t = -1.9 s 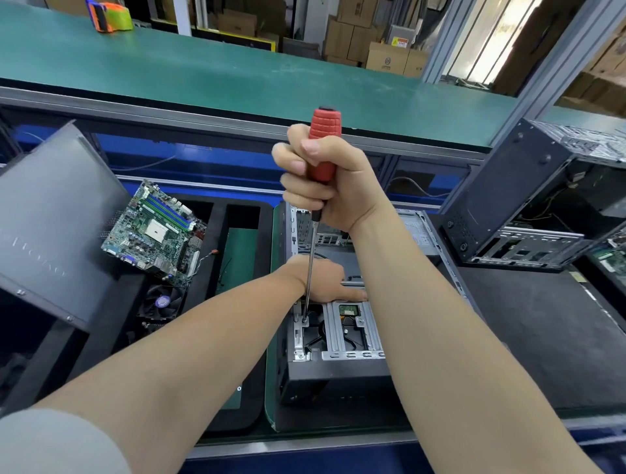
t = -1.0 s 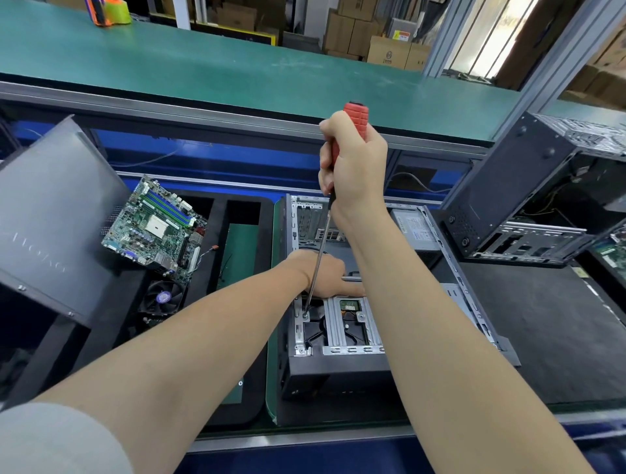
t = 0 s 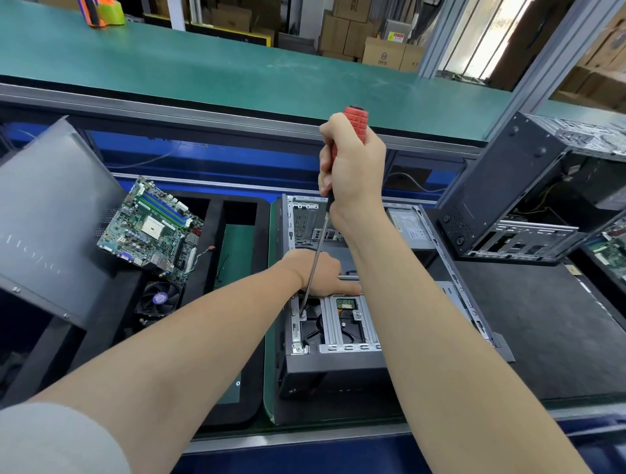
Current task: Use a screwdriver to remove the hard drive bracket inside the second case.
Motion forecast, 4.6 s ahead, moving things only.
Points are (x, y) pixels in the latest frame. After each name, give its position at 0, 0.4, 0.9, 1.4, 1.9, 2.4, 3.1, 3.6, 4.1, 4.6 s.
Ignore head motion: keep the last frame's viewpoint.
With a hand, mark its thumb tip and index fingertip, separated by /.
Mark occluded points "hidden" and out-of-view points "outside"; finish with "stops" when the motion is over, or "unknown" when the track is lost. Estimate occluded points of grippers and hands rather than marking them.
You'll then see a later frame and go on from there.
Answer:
red-handled screwdriver: (329, 208) (332, 204) (334, 204) (328, 208) (332, 204) (332, 204) (333, 206) (340, 204) (356, 197) (359, 190)
left hand: (343, 281)/(324, 284) (352, 286)/(324, 289) (359, 279)/(336, 291) (345, 281)/(327, 283) (384, 277)/(326, 289) (344, 282)/(326, 284) (380, 284)/(323, 291) (363, 285)/(325, 287) (327, 275)/(343, 274) (336, 304)/(334, 296)
right hand: (323, 137)/(328, 146) (323, 130)/(330, 137) (328, 130)/(334, 136) (324, 136)/(329, 142) (325, 131)/(332, 140) (327, 130)/(334, 137) (325, 133)/(332, 144) (335, 129)/(343, 138) (350, 115)/(357, 127) (354, 102)/(362, 119)

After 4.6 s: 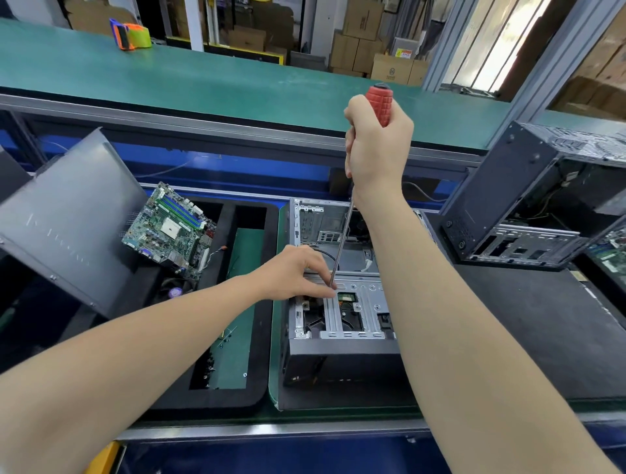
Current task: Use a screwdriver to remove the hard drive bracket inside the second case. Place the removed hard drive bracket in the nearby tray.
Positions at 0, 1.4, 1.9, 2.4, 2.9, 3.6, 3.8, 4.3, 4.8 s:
red-handled screwdriver: (354, 188) (243, 271) (300, 208) (280, 231) (179, 318) (150, 331) (152, 332) (159, 341) (156, 341)
left hand: (336, 295)/(334, 288) (231, 300)/(230, 318) (307, 215)/(311, 220) (276, 235)/(272, 245) (162, 317)/(178, 322) (151, 332)/(151, 334) (160, 329)/(156, 328) (167, 329)/(165, 333) (179, 312)/(177, 311)
right hand: (349, 111)/(356, 126) (240, 272)/(232, 266) (305, 217)/(311, 215) (266, 256)/(268, 246) (160, 336)/(163, 332) (121, 352)/(130, 350) (127, 347)/(143, 346) (150, 348)/(165, 348) (183, 324)/(191, 330)

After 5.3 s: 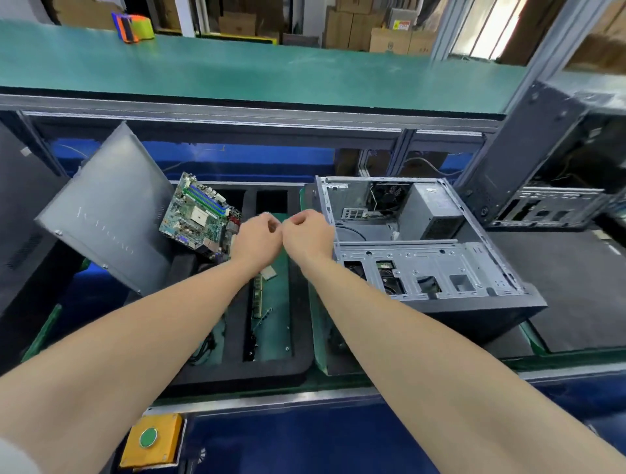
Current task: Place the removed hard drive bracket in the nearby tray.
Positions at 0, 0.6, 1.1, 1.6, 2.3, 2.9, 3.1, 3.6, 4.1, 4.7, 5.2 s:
open black computer case: (416, 256) (404, 257) (392, 251) (383, 254) (392, 245) (395, 236) (393, 239) (385, 251) (394, 251) stops
left hand: (280, 227)/(281, 230) (396, 225)/(379, 250) (378, 224)/(367, 238) (385, 203)/(361, 216) (420, 236)/(371, 220) (388, 226)/(383, 190) (384, 222)/(404, 191) (381, 217)/(375, 196) (381, 215)/(374, 194) (395, 219)/(392, 197) (394, 221)/(392, 198)
right hand: (292, 222)/(289, 222) (414, 231)/(432, 246) (411, 225)/(426, 239) (405, 230)/(404, 240) (432, 228)/(456, 230) (426, 235)/(429, 241) (414, 250)/(414, 263) (403, 228)/(405, 230) (430, 228)/(421, 195) (428, 229)/(425, 233) (436, 220)/(429, 229)

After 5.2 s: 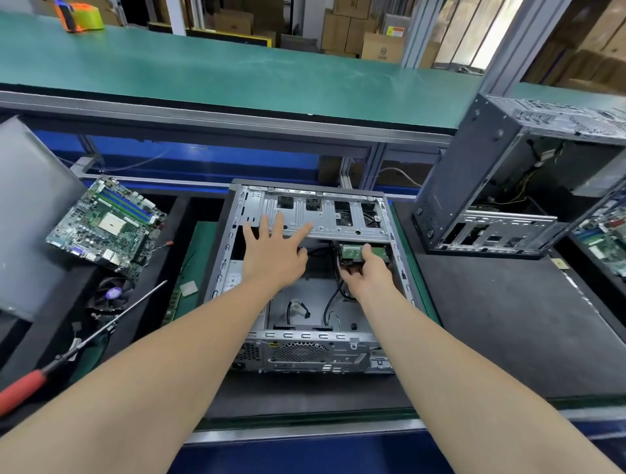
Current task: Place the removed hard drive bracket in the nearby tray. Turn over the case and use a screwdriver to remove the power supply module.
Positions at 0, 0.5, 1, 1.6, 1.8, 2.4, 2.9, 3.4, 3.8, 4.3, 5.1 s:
red-handled screwdriver: (80, 346) (80, 346) (80, 346) (80, 346) (80, 346) (80, 346) (80, 346) (80, 346) (80, 346) (80, 346) outside
hard drive with green circuit board: (358, 254) (357, 260) (343, 280) (293, 220) (229, 192) (184, 215) (195, 216) (195, 215) (186, 213) (196, 224) (196, 224)
left hand: (305, 243)/(308, 216) (306, 245)/(306, 218) (301, 245)/(305, 220) (272, 223)/(273, 203) (206, 203)/(205, 178) (166, 193)/(177, 193) (191, 210)/(195, 207) (179, 207)/(179, 202) (158, 223)/(159, 220) (108, 310)/(89, 322) (147, 238)/(158, 233)
right hand: (359, 243)/(355, 251) (359, 266)/(364, 267) (347, 284)/(351, 280) (293, 198)/(304, 210) (216, 171)/(233, 184) (176, 198)/(179, 198) (183, 220)/(193, 211) (177, 224)/(188, 209) (169, 230)/(175, 222) (132, 277)/(125, 282) (125, 259)/(134, 265)

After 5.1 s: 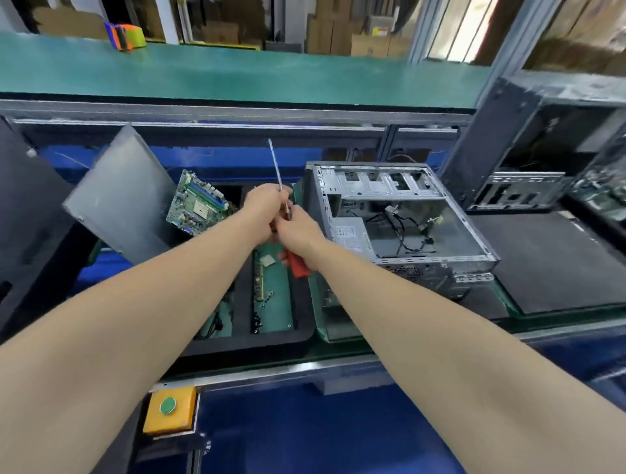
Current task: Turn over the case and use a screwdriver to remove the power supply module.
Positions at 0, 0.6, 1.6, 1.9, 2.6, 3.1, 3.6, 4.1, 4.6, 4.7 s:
red-handled screwdriver: (288, 210) (388, 248) (386, 255) (391, 252) (372, 387) (392, 411) (414, 412) (425, 409) stops
left hand: (281, 200)/(292, 195) (365, 239)/(350, 223) (371, 262)/(352, 238) (372, 261)/(353, 238) (323, 287)/(325, 278) (361, 332)/(372, 321) (378, 325)/(384, 320) (388, 318)/(396, 309) stops
right hand: (276, 214)/(278, 220) (382, 253)/(401, 268) (396, 276)/(399, 286) (395, 273)/(400, 285) (375, 379)/(383, 399) (406, 409)/(400, 426) (412, 401)/(402, 412) (422, 405)/(413, 417) (428, 409)/(417, 420) (427, 409)/(416, 420)

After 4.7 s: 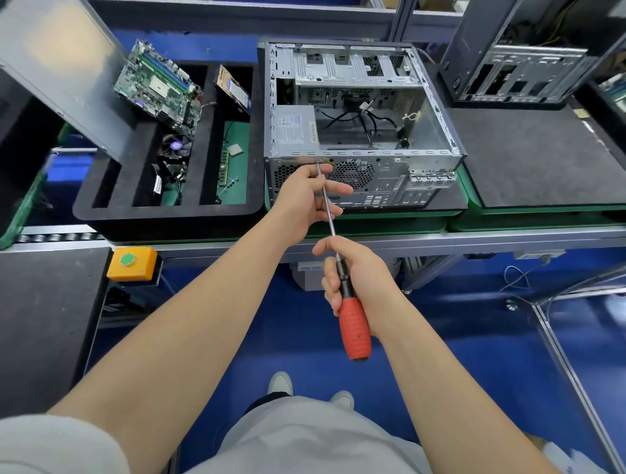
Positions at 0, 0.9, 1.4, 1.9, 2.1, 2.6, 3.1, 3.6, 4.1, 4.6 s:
red-handled screwdriver: (339, 261) (344, 256) (327, 261) (346, 262) (344, 263) (338, 266) (336, 263) (333, 268) (339, 267) (341, 272)
left hand: (317, 180)/(329, 173) (318, 115)/(312, 112) (326, 138)/(325, 141) (326, 172)/(320, 152) (327, 172)/(320, 149) (329, 176)/(318, 150) (326, 171)/(318, 149) (327, 173)/(319, 147) (324, 172)/(317, 150) (322, 170)/(316, 150)
right hand: (324, 249)/(311, 256) (334, 232)/(321, 232) (320, 248)/(314, 259) (336, 238)/(319, 235) unknown

